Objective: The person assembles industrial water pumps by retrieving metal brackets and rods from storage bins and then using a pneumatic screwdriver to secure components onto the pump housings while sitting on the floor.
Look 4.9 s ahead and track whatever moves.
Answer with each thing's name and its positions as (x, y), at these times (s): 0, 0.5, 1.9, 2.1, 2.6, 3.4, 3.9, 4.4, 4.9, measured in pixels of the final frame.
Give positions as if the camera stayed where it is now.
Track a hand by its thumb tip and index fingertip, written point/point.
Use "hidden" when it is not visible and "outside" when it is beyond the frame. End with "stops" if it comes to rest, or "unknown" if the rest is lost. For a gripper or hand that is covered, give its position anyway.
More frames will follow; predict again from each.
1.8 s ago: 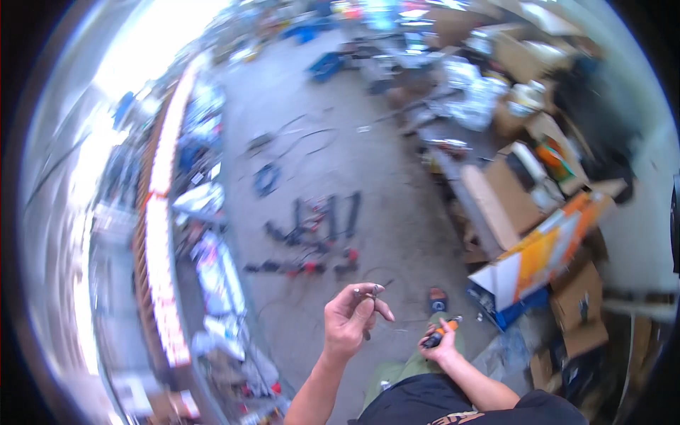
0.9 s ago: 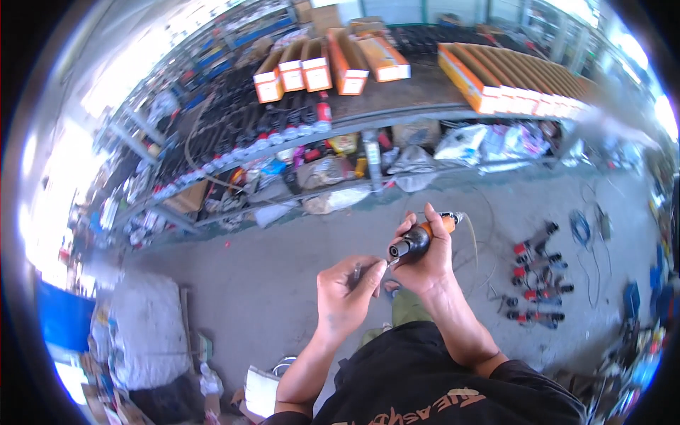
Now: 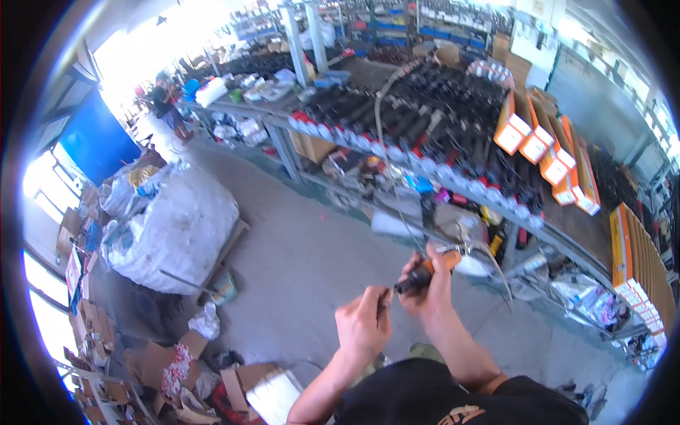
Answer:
orange and black pneumatic screwdriver: (428, 271) (303, 202) (266, 110) (283, 120) (282, 140) (258, 136) (253, 104) (273, 108) (269, 141)
metal screwdriver bits: (382, 301) (263, 207) hidden hidden hidden hidden hidden hidden hidden
round metal strainer of screws: hidden (305, 95) (305, 95) (305, 95) (305, 95) (305, 95) (296, 99) (283, 106) (278, 113)
left hand: (386, 296)/(383, 295) (265, 205)/(264, 197) (248, 99)/(250, 97) (253, 77)/(257, 75) outside (295, 114)/(296, 116) (300, 112)/(301, 113) (289, 118)/(289, 121) (283, 125)/(284, 128)
right hand: (430, 246)/(420, 256) (300, 187)/(298, 195) (270, 104)/(265, 105) (290, 117)/(286, 118) (290, 138)/(287, 138) (265, 134)/(266, 133) (246, 96)/(262, 96) (277, 101)/(279, 102) (279, 122)/(279, 123)

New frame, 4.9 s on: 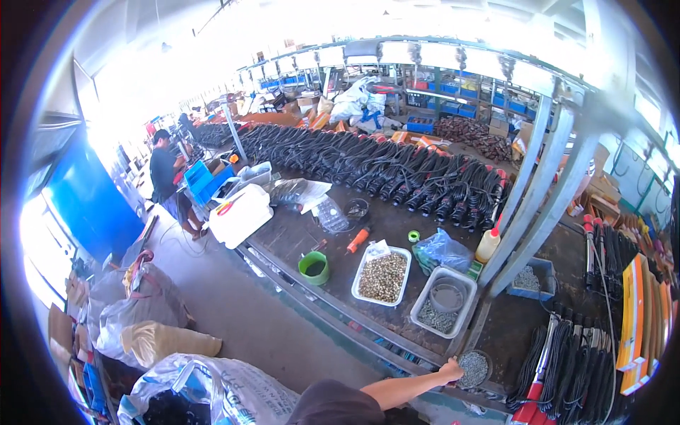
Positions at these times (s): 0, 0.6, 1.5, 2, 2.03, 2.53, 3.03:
round metal strainer of screws: (473, 369) outside hidden hidden hidden hidden hidden
left hand: (461, 369)/(455, 364) (513, 424)/(511, 410) unknown

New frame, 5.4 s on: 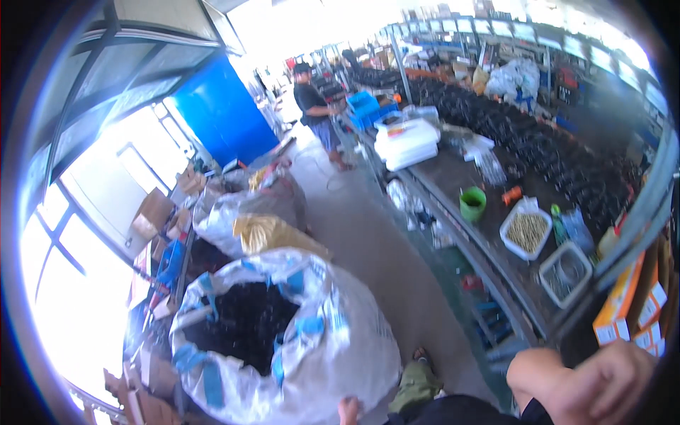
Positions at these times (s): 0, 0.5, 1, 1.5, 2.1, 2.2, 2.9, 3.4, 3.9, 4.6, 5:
bunch of perforated metal plates: hidden hidden hidden (344, 96) (344, 96) (347, 93) (347, 94) (325, 90) (344, 96) (342, 89) (319, 87)
left hand: (354, 398)/(354, 396) (362, 202)/(362, 200) (316, 220)/(315, 225) (303, 196)/(303, 197) (316, 131)/(318, 133) (322, 127)/(324, 129) (333, 114)/(335, 116) (335, 113)/(336, 113) (333, 115)/(335, 118) (328, 117)/(330, 119) (327, 109)/(330, 113)

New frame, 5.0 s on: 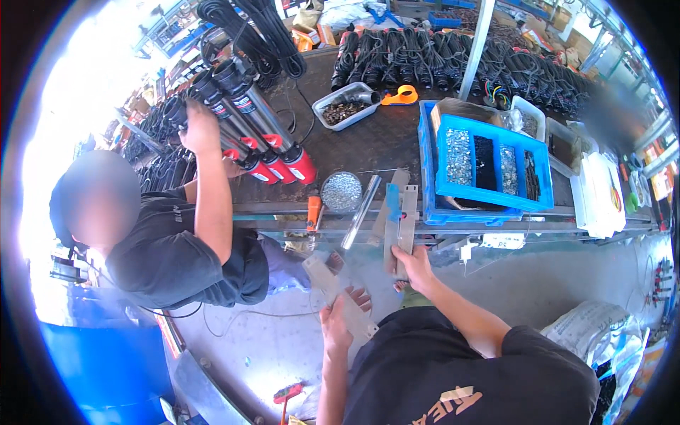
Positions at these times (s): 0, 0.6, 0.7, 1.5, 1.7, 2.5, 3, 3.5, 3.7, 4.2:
bunch of perforated metal plates: (342, 300) (408, 279) (395, 263) (635, 311) (656, 297) hidden hidden hidden hidden hidden
left hand: (342, 296)/(352, 287) (378, 283)/(371, 279) (378, 282)/(366, 280) (543, 299)/(543, 300) (581, 302)/(580, 295) (651, 260)/(647, 276) (660, 280)/(657, 284) (667, 262)/(666, 263) (670, 274)/(669, 273) unknown
right hand: (396, 247)/(393, 250) (396, 300)/(402, 298) (403, 291)/(405, 293) (544, 330)/(534, 328) (584, 314)/(576, 314) (658, 308)/(656, 307) (657, 286)/(656, 286) (658, 310)/(655, 311) (650, 335)/(648, 335) (653, 344)/(652, 342)

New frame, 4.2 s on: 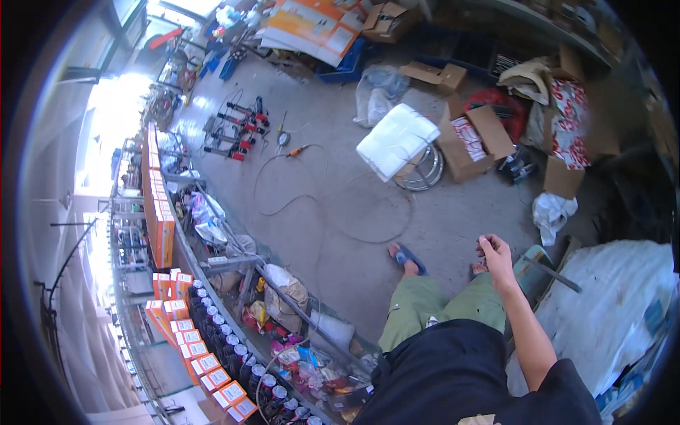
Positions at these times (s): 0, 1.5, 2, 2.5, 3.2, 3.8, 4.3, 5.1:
bunch of perforated metal plates: hidden hidden hidden hidden (424, 53) (413, 43) (411, 52) (419, 49)
bunch of long shiny metal strips: hidden hidden hidden (479, 62) (460, 53) (430, 49) (424, 55) (429, 51)
left hand: (337, 371)/(349, 378) (269, 87)/(270, 93) (359, 18)/(358, 23) (399, 51)/(400, 56) (430, 54)/(429, 58) (426, 45)/(425, 45) (420, 55)/(418, 53) (425, 50)/(423, 50)
right hand: (483, 240)/(478, 245) (381, 50)/(381, 55) (444, 55)/(445, 61) (472, 69)/(476, 71) (454, 57)/(455, 60) (427, 54)/(434, 54) (463, 61)/(468, 64) (470, 69)/(475, 70)

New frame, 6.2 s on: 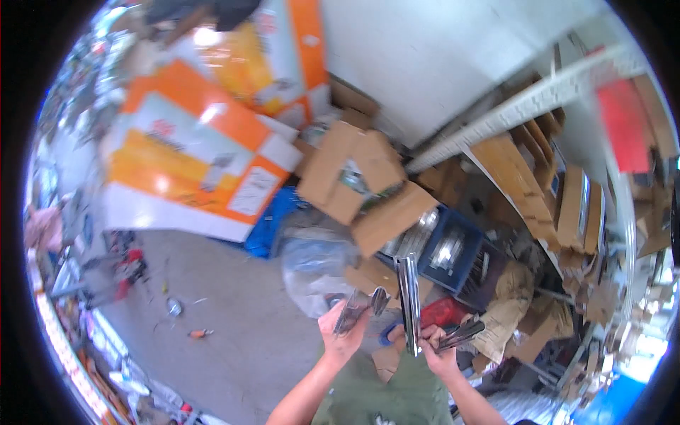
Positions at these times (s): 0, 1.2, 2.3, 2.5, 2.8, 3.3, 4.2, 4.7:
bunch of perforated metal plates: (348, 313) (135, 378) (89, 358) (85, 367) (83, 353) (119, 343) (160, 299) (160, 299)
bunch of long shiny metal strips: (409, 303) (99, 388) (73, 358) (70, 360) (68, 344) (112, 334) (154, 299) (154, 299)
left hand: (365, 310)/(361, 309) (99, 390)/(100, 377) (75, 363)/(78, 361) unknown
right hand: (419, 343)/(433, 347) (116, 403)/(122, 385) (81, 372)/(82, 364) (78, 373)/(79, 365) (76, 362)/(76, 353) (115, 342)/(120, 342) (155, 310)/(161, 311) (130, 312)/(132, 309)

